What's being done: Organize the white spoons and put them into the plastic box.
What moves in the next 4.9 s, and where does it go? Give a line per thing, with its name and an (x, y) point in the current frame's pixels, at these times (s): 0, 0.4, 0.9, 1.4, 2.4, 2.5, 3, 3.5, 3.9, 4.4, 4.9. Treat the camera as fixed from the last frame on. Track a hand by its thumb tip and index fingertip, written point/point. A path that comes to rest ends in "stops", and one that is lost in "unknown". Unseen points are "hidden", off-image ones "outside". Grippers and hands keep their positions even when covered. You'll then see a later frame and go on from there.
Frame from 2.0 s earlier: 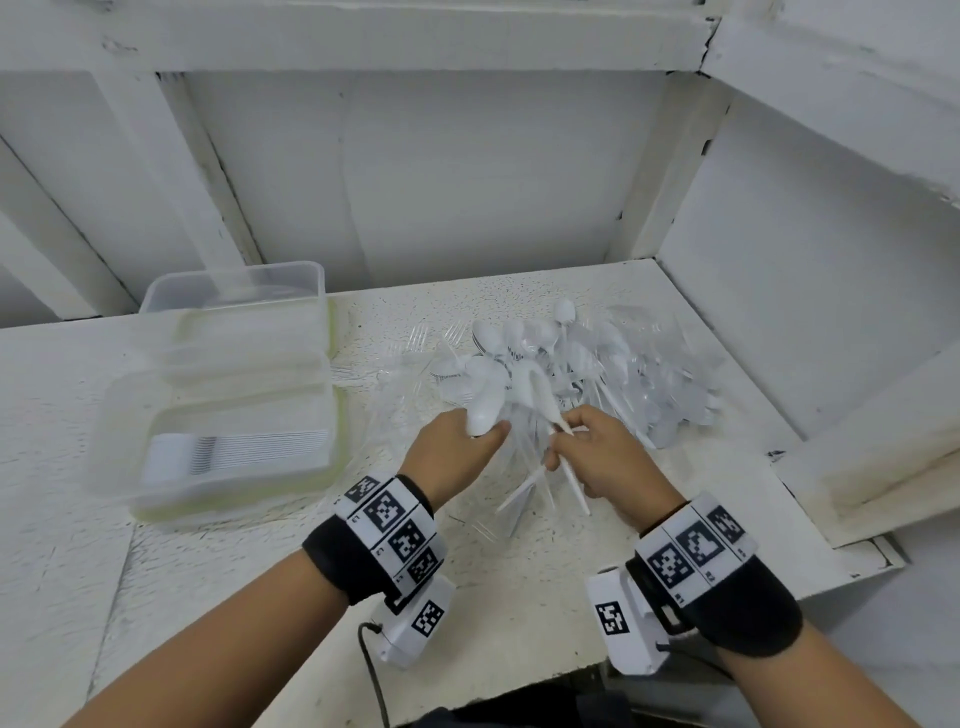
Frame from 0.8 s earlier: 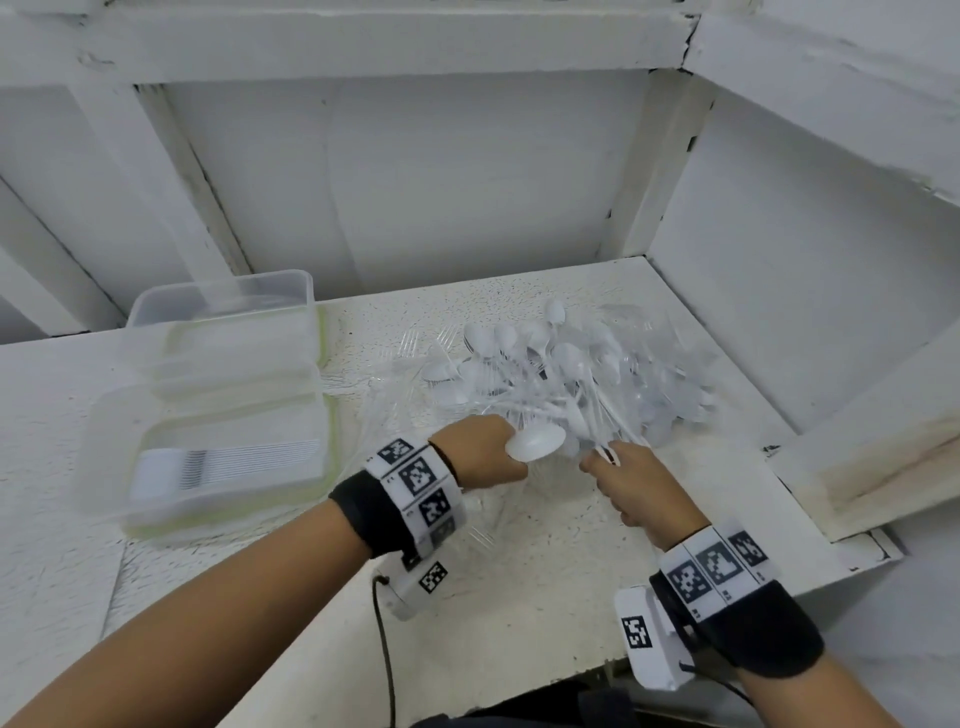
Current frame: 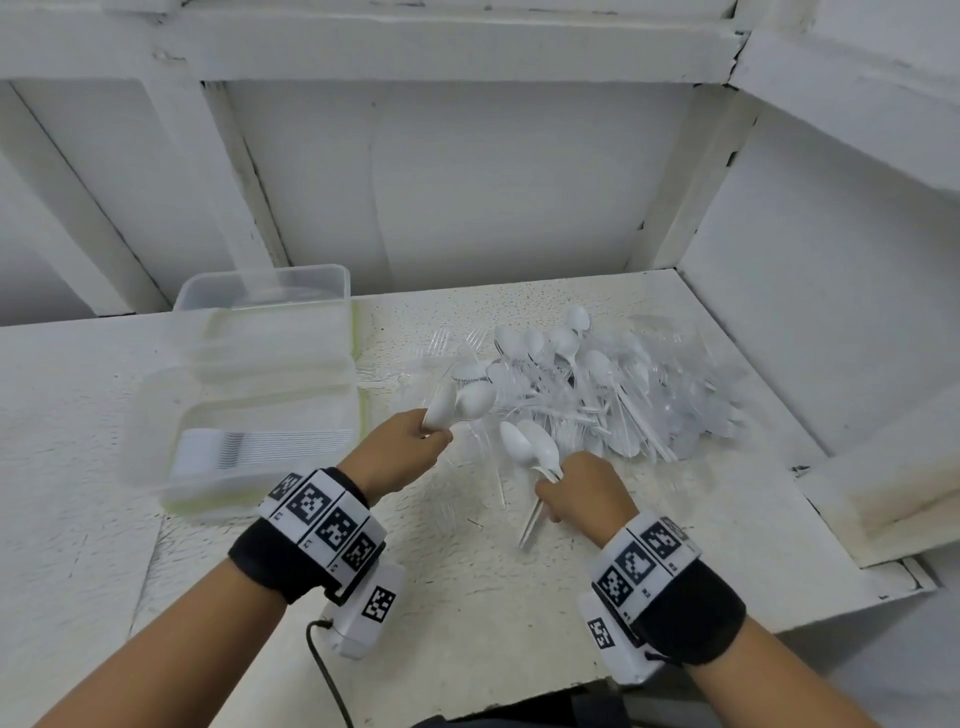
bunch of white plastic spoons: (450, 410) (468, 417) (470, 457) (418, 456) (411, 398) (409, 396) (407, 381) (412, 390) (417, 407) (427, 433) (407, 380)
bunch of white plastic spoons: (538, 462) (559, 449) (545, 465) (556, 485) (501, 342) (505, 339) (506, 333) (519, 331) (502, 335) (497, 347) (492, 313)
left hand: (447, 428)/(445, 439) (473, 440)/(464, 453) (503, 485)/(483, 495) (415, 484)/(428, 491) (419, 410)/(442, 409) (415, 409)/(440, 407) (416, 356)/(420, 393) (432, 381)/(438, 397) (428, 394)/(452, 387) (443, 374)/(461, 399) (383, 323)/(441, 358)
right hand: (540, 481)/(550, 492) (538, 474)/(540, 480) (512, 478)/(515, 494) (540, 486)/(537, 492) (457, 342)/(470, 347) (456, 340)/(467, 336) (462, 340)/(469, 341) (477, 324)/(484, 334) (460, 344)/(474, 358) (450, 353)/(456, 360) (464, 331)/(477, 336)

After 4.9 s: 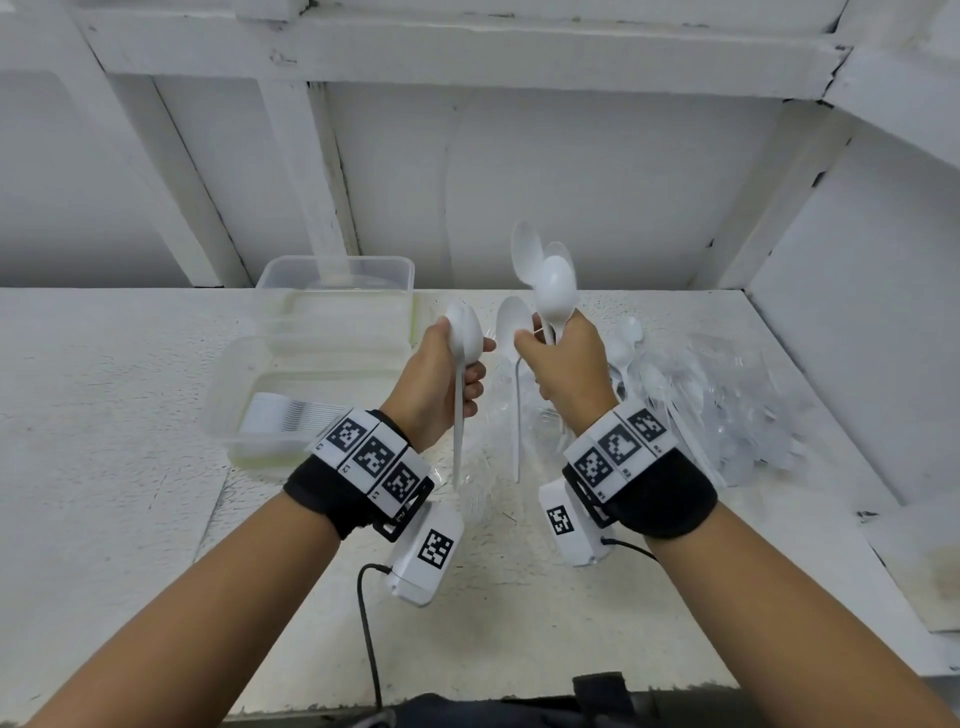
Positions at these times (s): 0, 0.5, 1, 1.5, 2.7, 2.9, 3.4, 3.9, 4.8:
bunch of white plastic spoons: (461, 368) (475, 368) (448, 363) (425, 349) (399, 375) (398, 378) (429, 393) (390, 343) (301, 380)
bunch of white plastic spoons: (549, 312) (524, 319) (526, 333) (525, 342) (514, 380) (495, 365) hidden hidden hidden
left hand: (445, 312)/(496, 350) (481, 342)/(492, 348) (447, 335)/(457, 325) (426, 309)/(428, 308) (373, 288)/(382, 309) (391, 297)/(396, 318) (425, 338)/(430, 346) (376, 306)/(414, 328) (225, 376)/(224, 358)
right hand: (520, 327)/(533, 333) (494, 317)/(494, 355) (505, 334)/(507, 346) (507, 345)/(492, 356) (482, 362)/(470, 390) (494, 371)/(494, 359) (436, 358)/(427, 358) (417, 375)/(391, 330) (317, 387)/(307, 375)

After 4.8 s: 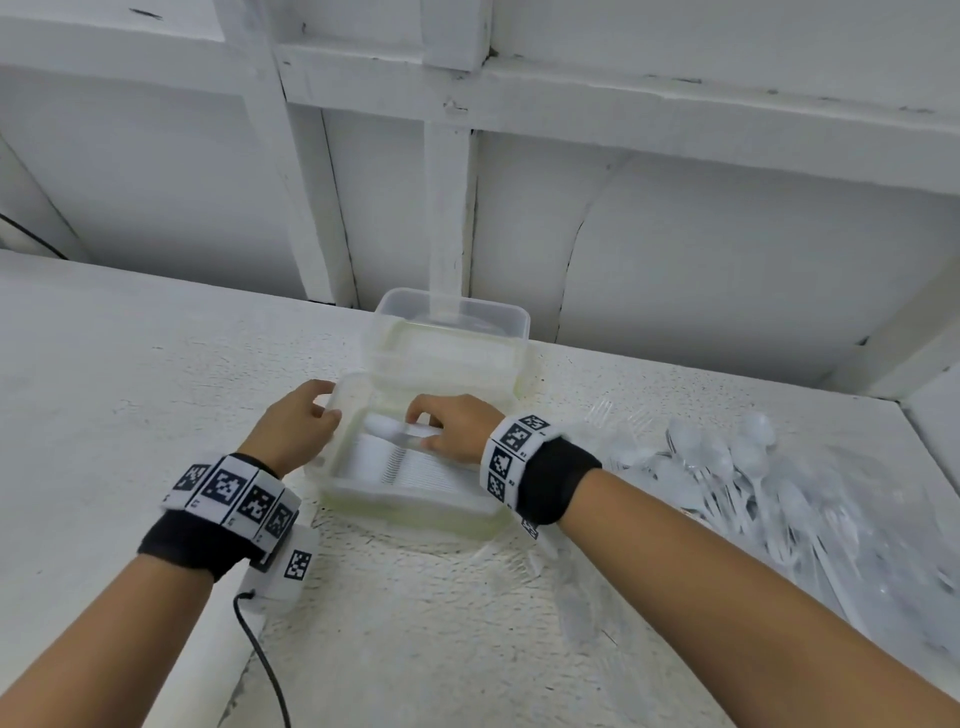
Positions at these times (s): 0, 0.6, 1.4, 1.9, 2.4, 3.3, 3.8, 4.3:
bunch of white plastic spoons: (408, 431) (426, 436) (454, 443) stops
left hand: (334, 411)/(334, 389) (338, 407)/(339, 387) (619, 456)/(625, 451) (660, 535)/(676, 484) (620, 543)/(607, 505) (653, 525)/(623, 480) (696, 424)/(689, 434) (665, 422)/(657, 429)
right hand: (420, 438)/(410, 420) (424, 438)/(416, 430) (683, 451)/(660, 443) (694, 555)/(675, 514) (666, 567)/(643, 538) (745, 508)/(759, 536) (784, 488)/(797, 491) (778, 470)/(774, 498)

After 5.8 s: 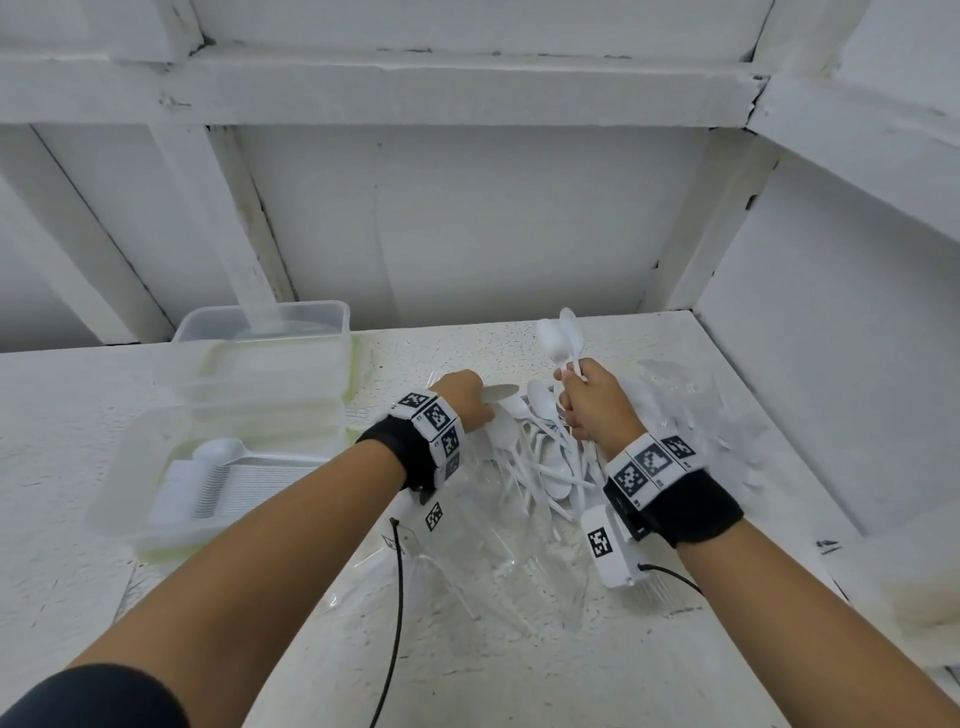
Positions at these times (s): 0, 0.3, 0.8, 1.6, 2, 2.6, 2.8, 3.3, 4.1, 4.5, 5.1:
bunch of white plastic spoons: (495, 393) (461, 360) (419, 359) (439, 361) (493, 415) (457, 377) (429, 388) (413, 451) (392, 435) (383, 448) (381, 445)
bunch of white plastic spoons: (567, 351) (561, 376) (524, 404) (512, 389) (573, 350) (519, 359) (504, 363) (462, 372) (399, 409) (425, 387) hidden
left hand: (484, 408)/(475, 410) (461, 350)/(456, 342) (413, 340)/(431, 344) (447, 371)/(447, 373) (502, 436)/(470, 439) (479, 378)/(473, 398) (449, 351)/(466, 397) (405, 409)/(444, 428) (369, 363)/(414, 386) (363, 367)/(383, 392) (358, 363)/(398, 383)
right hand: (567, 370)/(554, 376) (551, 397)/(553, 406) (545, 408)/(537, 420) (521, 405)/(526, 428) (574, 363)/(562, 389) (497, 392)/(505, 380) (481, 397)/(488, 403) (418, 398)/(437, 417) (393, 424)/(381, 439) (416, 410)/(408, 424) (389, 424)/(378, 420)

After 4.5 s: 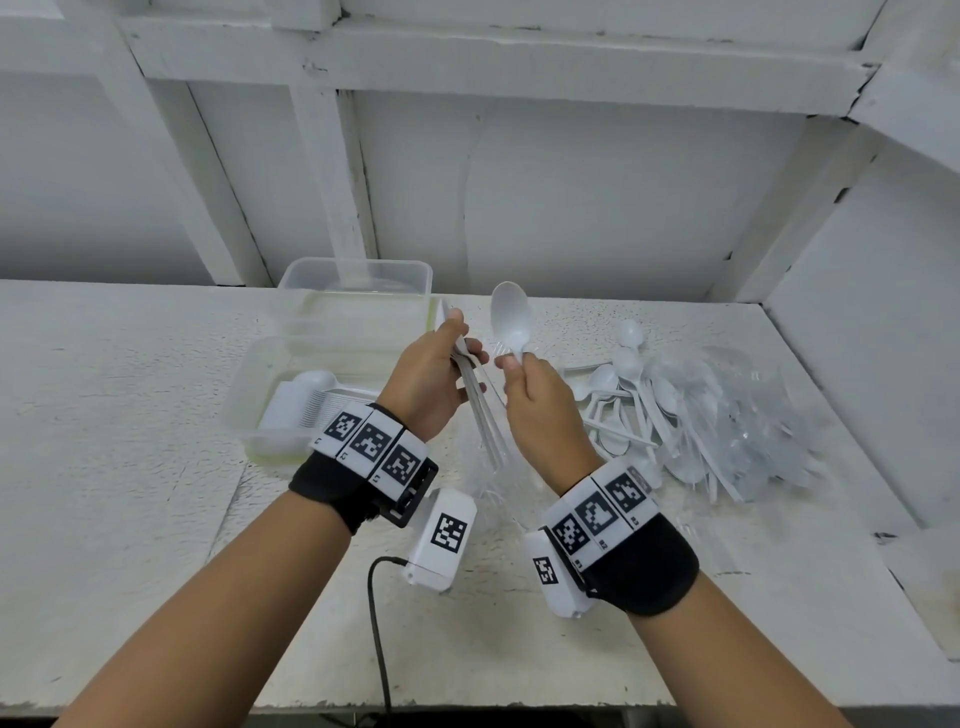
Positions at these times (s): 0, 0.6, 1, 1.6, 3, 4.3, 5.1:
bunch of white plastic spoons: (473, 383) (473, 378) (465, 370) (451, 348) (352, 333) (336, 387) hidden
left hand: (462, 309)/(477, 333) (463, 301)/(491, 327) (438, 292)/(470, 310) (439, 306)/(447, 329) (315, 372)/(325, 380) (254, 355)/(263, 346) (393, 318)/(401, 303)
right hand: (507, 351)/(493, 366) (483, 360)/(472, 356) (459, 374)/(457, 346) (460, 369)/(458, 339) (377, 342)/(373, 329) (366, 384)/(351, 383) (486, 317)/(481, 308)

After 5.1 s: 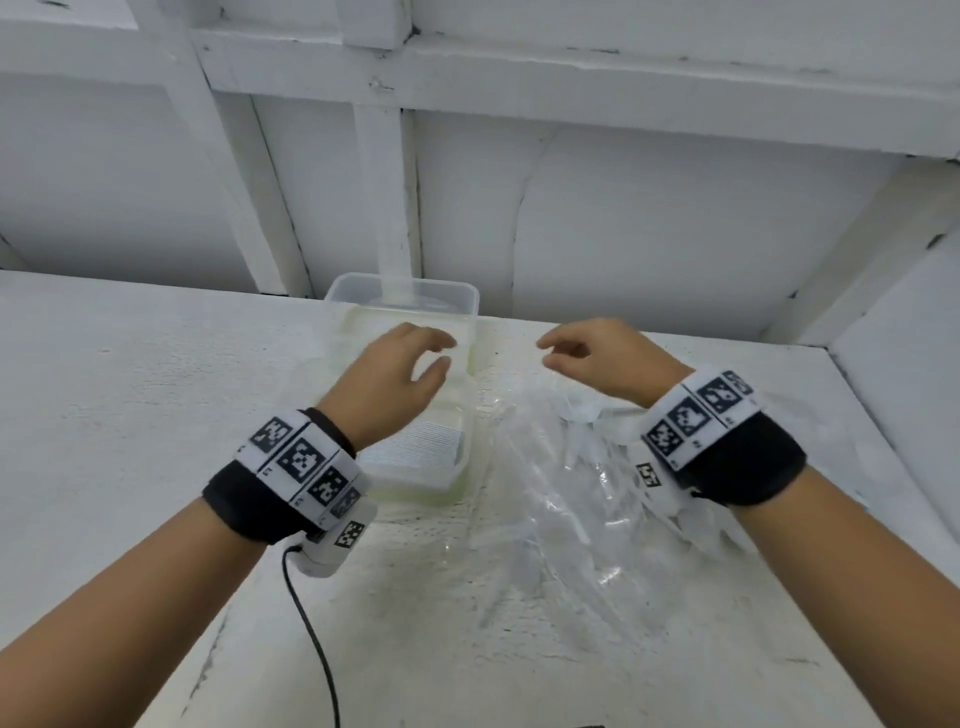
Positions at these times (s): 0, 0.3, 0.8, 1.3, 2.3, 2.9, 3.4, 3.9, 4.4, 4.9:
bunch of white plastic spoons: hidden hidden hidden hidden (609, 441) (575, 397) (645, 424) (655, 429) (590, 349) (583, 357)
bunch of white plastic spoons: hidden hidden hidden (609, 420) (690, 404) (655, 420) (747, 362) (715, 379) (668, 428) (613, 432)
left hand: (447, 355)/(455, 337) (595, 402)/(590, 399) (628, 443)/(608, 423) (597, 445)/(572, 441) (599, 420)/(622, 433) (573, 412)/(570, 385) (635, 442)/(624, 447) (631, 456)/(626, 455) (592, 365)/(601, 377) (579, 367)/(587, 386)
right hand: (543, 358)/(535, 345) (659, 424)/(652, 413) (685, 445)/(674, 433) (646, 429)/(640, 431) (668, 409)/(670, 423) (640, 441)/(654, 464) (727, 387)/(726, 388) (700, 400)/(695, 410) (651, 440)/(653, 443) (600, 458)/(611, 465)

